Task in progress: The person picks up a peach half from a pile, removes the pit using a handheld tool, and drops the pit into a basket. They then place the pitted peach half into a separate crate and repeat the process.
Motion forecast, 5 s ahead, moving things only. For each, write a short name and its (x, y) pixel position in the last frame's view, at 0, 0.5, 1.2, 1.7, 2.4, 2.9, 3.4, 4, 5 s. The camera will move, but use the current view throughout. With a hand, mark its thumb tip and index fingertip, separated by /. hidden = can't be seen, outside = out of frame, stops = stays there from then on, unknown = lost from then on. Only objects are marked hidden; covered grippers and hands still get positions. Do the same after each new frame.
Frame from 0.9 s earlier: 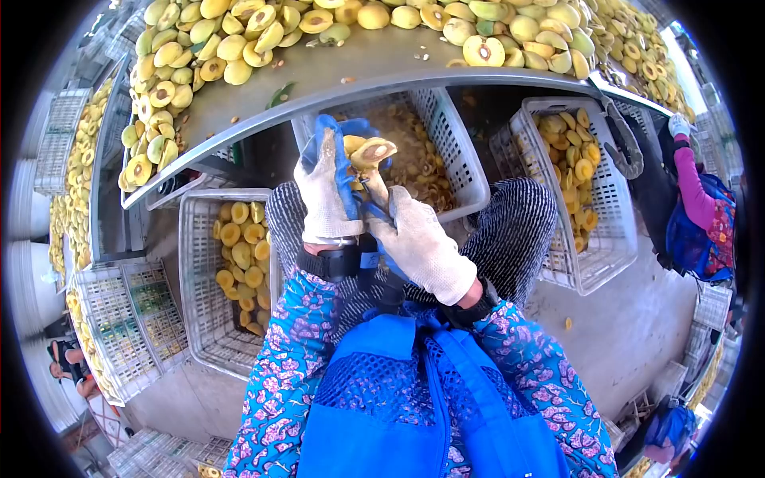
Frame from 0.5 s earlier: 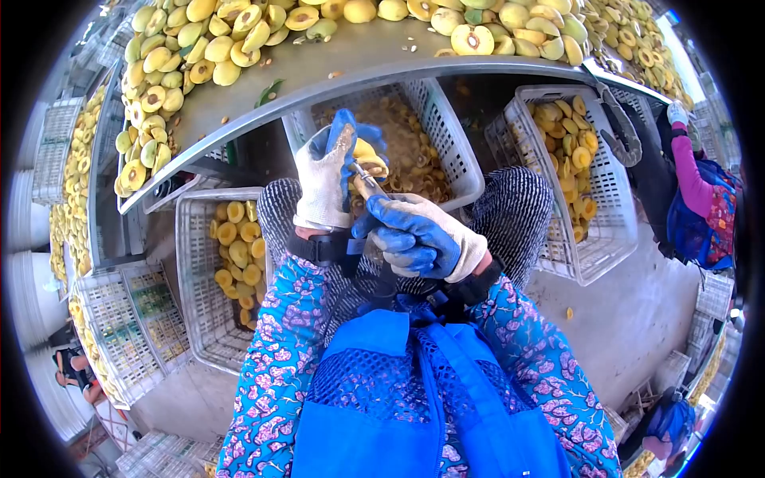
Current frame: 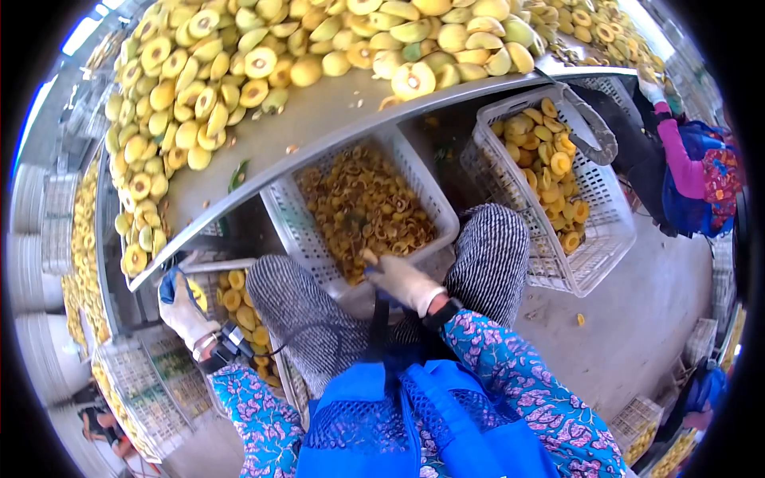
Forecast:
metal pitting tool: (371, 259) (374, 233) (376, 208) (329, 247) (337, 270) (315, 270) (369, 245) (379, 227) (337, 237)
yellow peach half: (414, 80) (425, 76) (290, 185) (308, 229) (331, 243) (325, 236) (197, 295) hidden hidden
yellow peach half: hidden hidden (408, 78) (408, 78) (408, 78) (408, 78) (408, 78) hidden (309, 221)
left hand: (178, 274)/(175, 267) (430, 82)/(428, 54) (255, 171)/(278, 157) (314, 224)/(299, 203) (305, 221)/(320, 222) (292, 208)/(322, 209) (173, 280)/(171, 276) (411, 67)/(408, 61) (264, 202)/(303, 187)
right hand: (369, 276)/(378, 270) (374, 252)/(384, 256) (369, 230)/(378, 236) (328, 276)/(346, 266) (331, 290)/(337, 297) (335, 279)/(323, 304) (377, 263)/(384, 258) (380, 240)/(388, 239) (338, 267)/(356, 254)

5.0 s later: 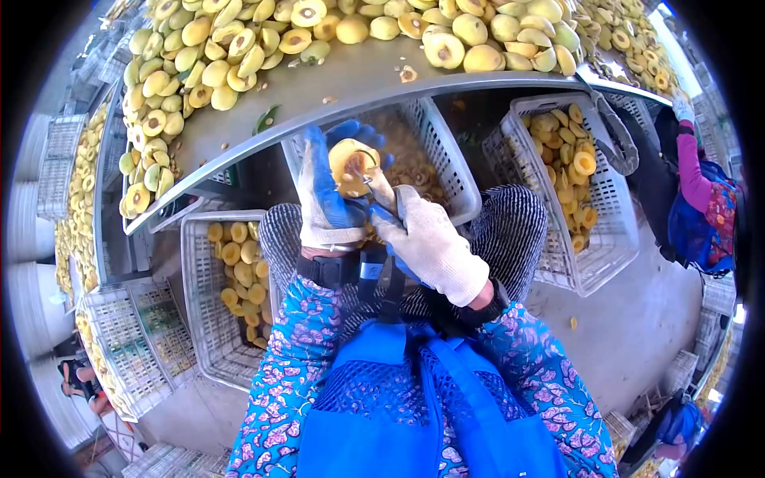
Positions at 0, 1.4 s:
metal pitting tool: (380, 188) (397, 210)
left hand: (313, 136)/(354, 130) (255, 130)/(244, 115)
right hand: (378, 218)/(396, 208) (398, 226)/(409, 226)

